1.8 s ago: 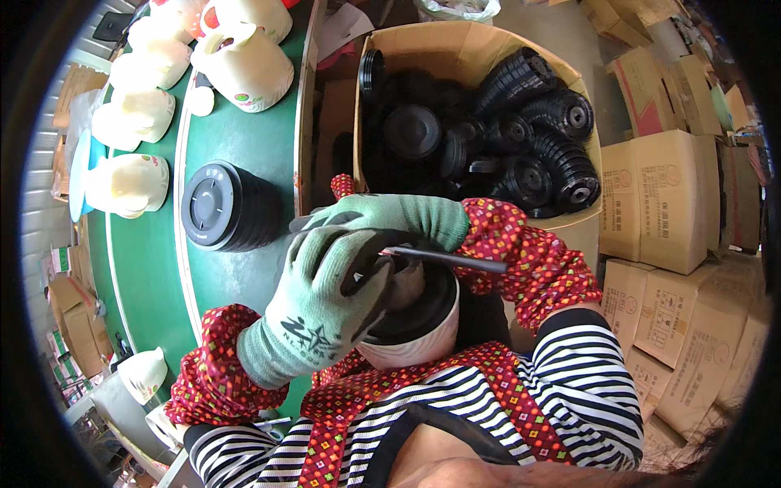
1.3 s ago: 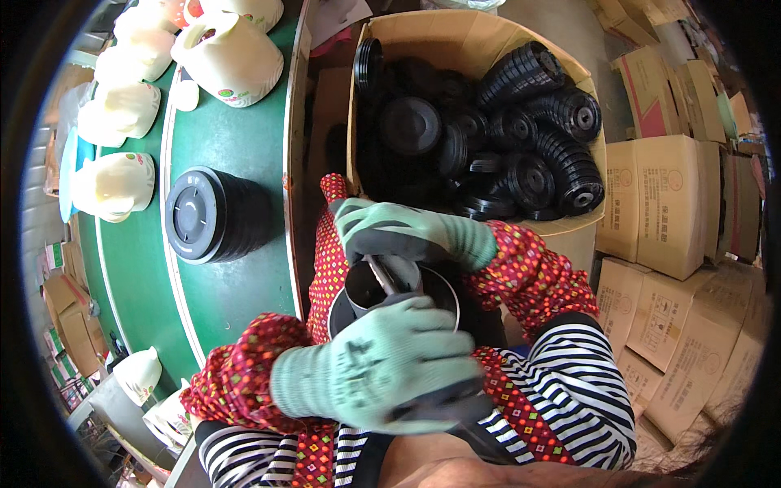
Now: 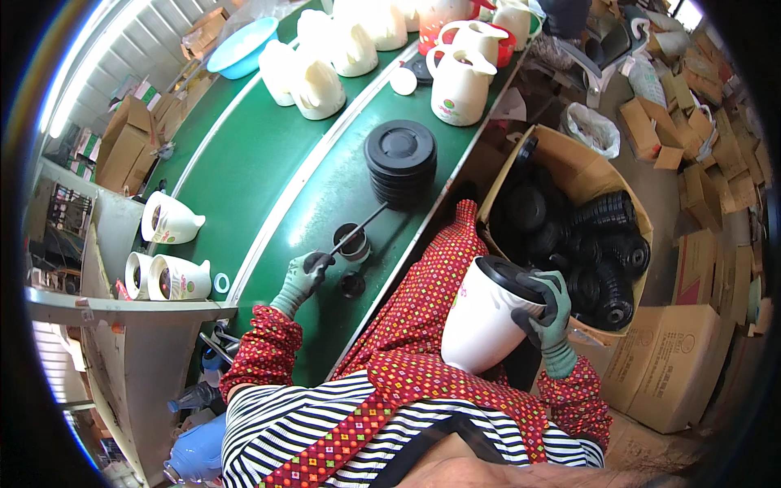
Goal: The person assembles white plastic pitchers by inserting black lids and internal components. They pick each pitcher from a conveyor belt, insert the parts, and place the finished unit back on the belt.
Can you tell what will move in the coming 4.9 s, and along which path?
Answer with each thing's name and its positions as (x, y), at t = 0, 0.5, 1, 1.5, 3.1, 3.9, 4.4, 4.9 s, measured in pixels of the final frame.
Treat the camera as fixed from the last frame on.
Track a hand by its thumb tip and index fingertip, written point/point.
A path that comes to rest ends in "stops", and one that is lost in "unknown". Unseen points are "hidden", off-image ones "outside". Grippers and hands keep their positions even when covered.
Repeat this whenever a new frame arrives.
white plastic pitcher: (488, 317) (423, 255) (280, 138) (290, 121) (292, 111) stops
white plastic pitcher: (171, 220) (171, 220) (171, 220) (171, 220) (203, 196) (420, 283) (330, 264) (341, 261)
left hand: (329, 261)/(331, 263) (370, 341)/(372, 297) (275, 165)/(275, 162) (301, 156)/(292, 149) (203, 211)/(188, 205) (364, 282)/(358, 225) (305, 260)/(319, 235) (310, 262)/(322, 235)
right hand: (507, 315)/(525, 279) (470, 220)/(433, 218) (398, 272)/(394, 254) (394, 268)/(386, 253) (373, 252)/(371, 229) (490, 273)/(467, 256) (380, 176)/(400, 126) (387, 155)/(403, 118)

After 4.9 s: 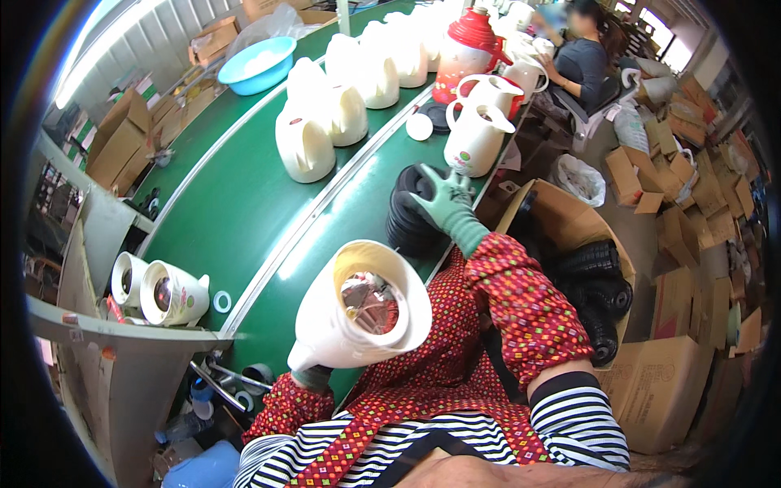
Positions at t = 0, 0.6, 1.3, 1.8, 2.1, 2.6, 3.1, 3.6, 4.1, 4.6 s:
white plastic pitcher: (360, 307) (453, 339) (513, 344) (513, 347) (486, 349) (489, 352) (493, 338) (495, 342) (498, 342) (510, 345)
round black plastic lid: (417, 193) (505, 327) (552, 342) (545, 346) (525, 346) (546, 359) hidden hidden hidden hidden
left hand: (328, 306)/(338, 280) (430, 333)/(444, 303) (434, 282)/(442, 259) (462, 302)/(478, 275) (424, 333)/(428, 298) (438, 332)/(445, 312) (457, 302)/(464, 276) (444, 381)/(487, 334) (461, 379)/(492, 341) (468, 397)/(482, 332)
right hand: (403, 204)/(420, 168) (492, 369)/(513, 292) (536, 375)/(564, 307) (537, 354)/(539, 304) (532, 341)/(520, 301) (519, 390)/(548, 329) (517, 353)/(537, 312) (488, 387)/(490, 343) (490, 382)/(489, 345) (538, 336)/(538, 325)

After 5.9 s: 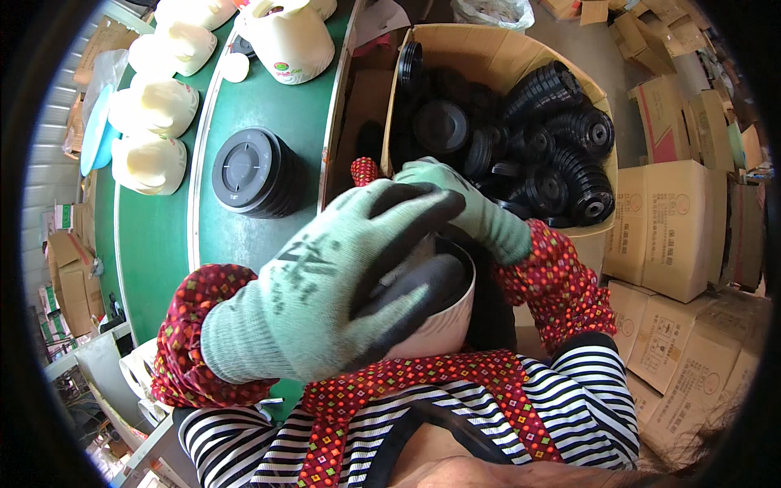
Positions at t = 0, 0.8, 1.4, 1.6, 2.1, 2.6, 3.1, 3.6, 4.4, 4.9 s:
white plastic pitcher: (430, 320) (403, 311) (409, 332) (418, 325) (332, 280) (136, 225) (145, 203) stops
white plastic pitcher: (140, 370) (140, 370) (140, 370) (140, 370) (140, 370) (140, 370) (140, 370) (146, 343) (316, 381) (268, 348)
metal socket wrench with bar handle: (412, 259) (412, 247) (339, 216) (282, 250) (262, 269) stops
round black plastic lid: (449, 274) (387, 285) (411, 279) (421, 266) hidden hidden hidden hidden hidden hidden
left hand: (421, 271)/(440, 190) (399, 186)/(414, 181) (304, 218)/(301, 216) (264, 261)/(257, 264) (308, 382)/(279, 338) (152, 243)/(154, 238) (169, 285)/(136, 305) (175, 342)/(163, 349) (269, 306)/(252, 272) (262, 326)/(268, 291)
right hand: (399, 223)/(393, 204) (414, 294)/(436, 233) (438, 331)/(431, 261) (437, 310)/(446, 264) (376, 212)/(334, 223) (320, 279)/(313, 272) (331, 280)/(323, 276) (291, 304)/(287, 273) (426, 299)/(391, 259) (255, 206)/(235, 147)

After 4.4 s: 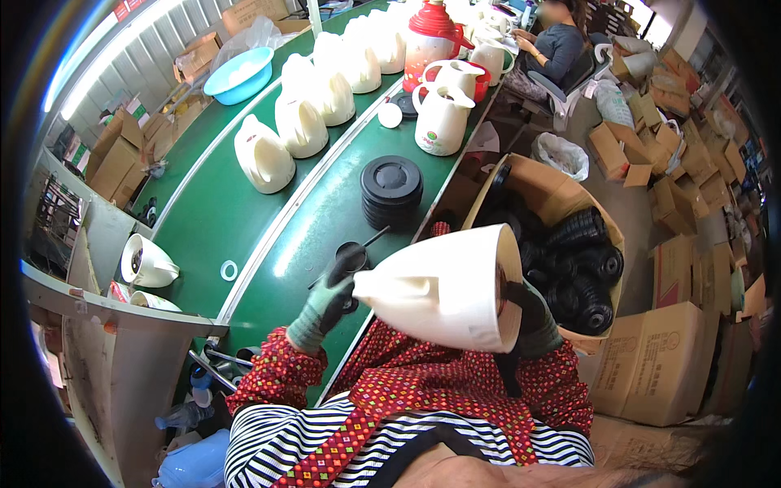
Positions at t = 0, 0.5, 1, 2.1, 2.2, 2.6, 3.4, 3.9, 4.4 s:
white plastic pitcher: (445, 290) (355, 300) (351, 282) (448, 291) (447, 291) (462, 293) (465, 301) (452, 296) (466, 299)
round black plastic lid: (392, 178) (388, 178) (394, 206) (510, 291) (510, 291) (519, 303) (524, 308) (510, 303) (513, 320)
left hand: (359, 275)/(355, 247) (337, 291)/(353, 271) (321, 290)/(335, 269) (406, 291)/(417, 267) (392, 284)/(411, 268) (403, 274)/(413, 256) (393, 271)/(406, 268) (406, 277)/(422, 278) (417, 268)/(420, 247)
right hand: (506, 286)/(484, 267) (384, 206)/(392, 162) (389, 234)/(396, 177) (507, 324)/(519, 256) (508, 326)/(520, 257) (510, 286)/(493, 267) (526, 310)/(528, 259) (491, 356)/(515, 270) (495, 299)/(491, 269)

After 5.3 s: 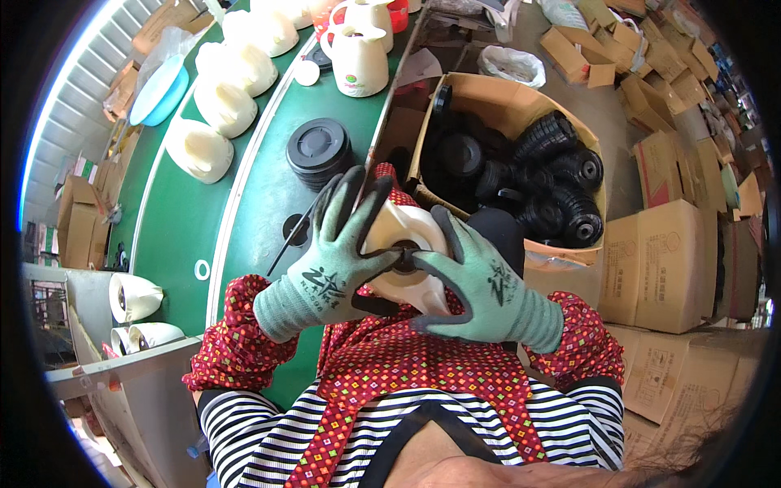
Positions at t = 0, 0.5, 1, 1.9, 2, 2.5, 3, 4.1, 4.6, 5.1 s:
white plastic pitcher: (403, 256) (418, 258) (435, 260) (437, 277) (438, 273) (452, 247) (461, 221) (425, 245) (428, 262) (408, 220)
metal socket wrench with bar handle: (298, 229) (298, 229) (298, 229) (320, 232) (335, 223) (455, 177) (448, 177) (443, 204) (347, 208) (290, 241)
round black plastic lid: hidden hidden hidden (433, 236) (433, 236) (464, 215) hidden (416, 232) (439, 225) hidden
left hand: (388, 305)/(407, 253) (394, 306)/(411, 266) (423, 317)/(462, 262) (299, 251)/(300, 229) (308, 244)/(311, 221) (436, 171)/(456, 143) (511, 216)/(527, 181) (433, 175)/(447, 174) (325, 226)/(317, 226) (351, 305)/(315, 253)
right hand: (424, 319)/(416, 256) (426, 309)/(416, 259) (425, 176)/(407, 198) (460, 239)/(458, 233) (460, 243)/(456, 230) (430, 187)/(424, 183) (441, 194)/(432, 193) (441, 228)/(456, 188) (452, 266)/(454, 219) (423, 175)/(410, 168)

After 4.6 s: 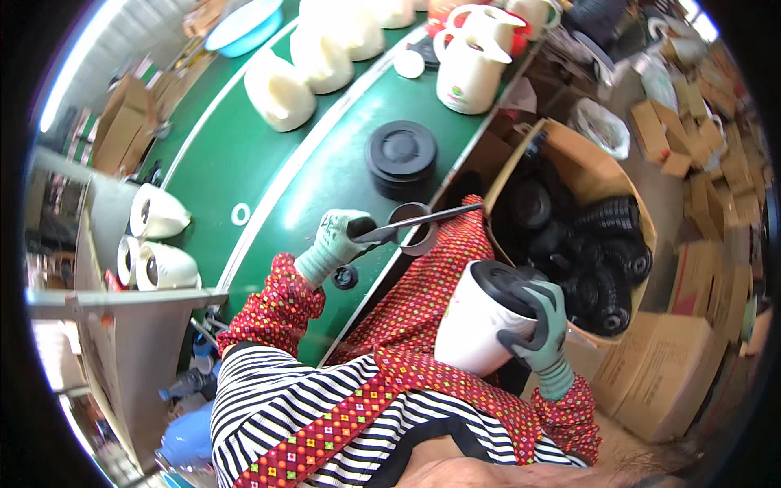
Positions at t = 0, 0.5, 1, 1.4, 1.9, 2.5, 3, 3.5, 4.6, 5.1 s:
white plastic pitcher: (482, 323) (474, 276) (243, 175) (239, 137) stops
white plastic pitcher: (157, 212) (157, 212) (157, 212) (157, 212) (155, 214) (207, 227) (403, 276) (381, 323) (380, 286) (435, 288)
metal socket wrench with bar handle: (412, 228) (340, 237) (340, 237) (340, 237) (340, 237) (340, 237) (340, 237) (340, 237) (340, 237) hidden
round black plastic lid: (402, 149) (402, 149) (402, 149) (402, 149) (402, 149) (402, 149) (402, 149) (402, 149) (441, 264) (505, 276)
left hand: (384, 237)/(374, 233) (388, 333)/(371, 273) (263, 215)/(263, 208) (243, 139)/(247, 150) (172, 207)/(155, 211) (237, 257)/(212, 228) (304, 264)/(304, 236) (358, 268)/(393, 266) (366, 262)/(384, 253) (371, 252)/(378, 238)
right hand: (500, 331)/(521, 289) (516, 242)/(499, 222) (424, 235)/(411, 229) (427, 251)/(414, 248) (426, 249)/(410, 247) (301, 228)/(333, 199) (451, 273)/(440, 246) (400, 300)/(359, 253) (429, 313)/(451, 212) (514, 268)/(503, 228)

